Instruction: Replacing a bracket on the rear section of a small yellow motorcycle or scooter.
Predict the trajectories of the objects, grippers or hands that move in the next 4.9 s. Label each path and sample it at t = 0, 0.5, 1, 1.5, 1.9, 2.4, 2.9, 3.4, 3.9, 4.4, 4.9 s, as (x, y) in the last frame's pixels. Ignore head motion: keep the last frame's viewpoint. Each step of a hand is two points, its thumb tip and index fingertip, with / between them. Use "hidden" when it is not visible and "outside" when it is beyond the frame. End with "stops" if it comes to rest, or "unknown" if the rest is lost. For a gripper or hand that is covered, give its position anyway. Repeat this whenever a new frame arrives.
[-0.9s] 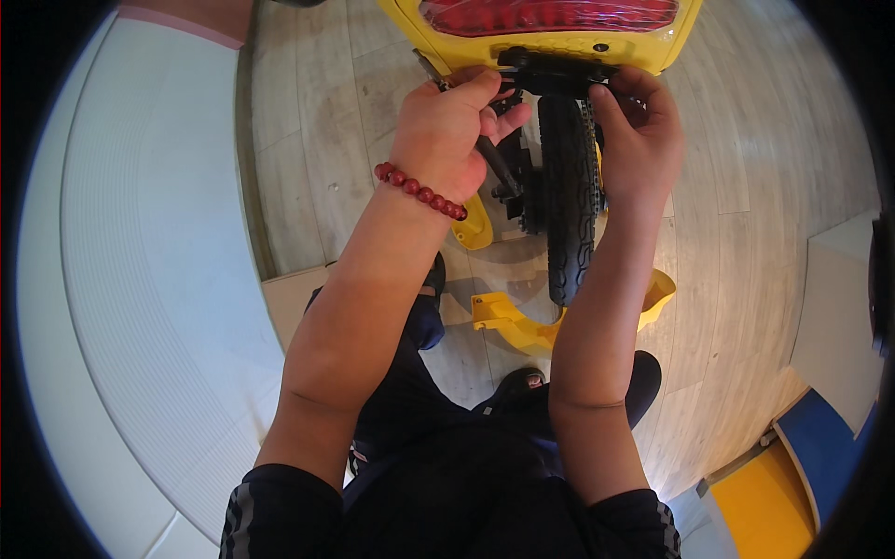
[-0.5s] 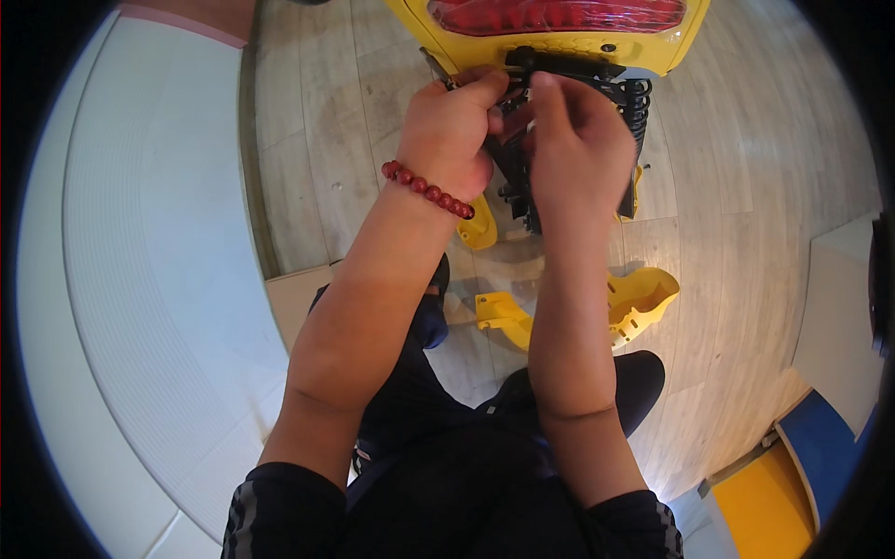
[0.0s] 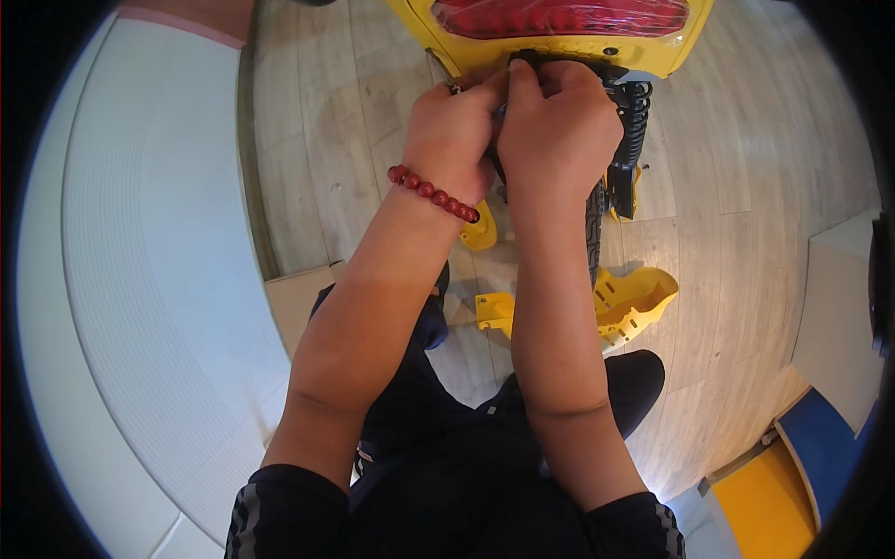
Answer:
black metal bracket: (557, 60) (557, 61) (556, 60) (561, 61) (560, 62) (562, 62) (567, 75) (567, 75) (570, 79) (569, 72) (573, 72)
black-handled screwdriver tool: (452, 85) (455, 83) (454, 83) (451, 79) (453, 83) (453, 82) (479, 126) (477, 128) (463, 89) (495, 66) (510, 67)
left hand: (509, 75)/(507, 71) (506, 72)/(504, 70) (501, 74)/(500, 74) (501, 74)/(505, 72) (504, 73)/(508, 67) (507, 72)/(503, 67) (499, 75)/(503, 74) (500, 74)/(502, 73) (510, 78)/(506, 78) (535, 72)/(507, 67) (537, 69)/(508, 73)
right hand: (526, 67)/(538, 85) (524, 64)/(540, 84) (523, 67)/(539, 83) (520, 67)/(542, 82) (521, 70)/(543, 81) (521, 71)/(541, 81) (622, 88)/(654, 77) (614, 81)/(628, 66) (619, 89)/(623, 69) (614, 74)/(617, 59) (612, 77)/(616, 63)

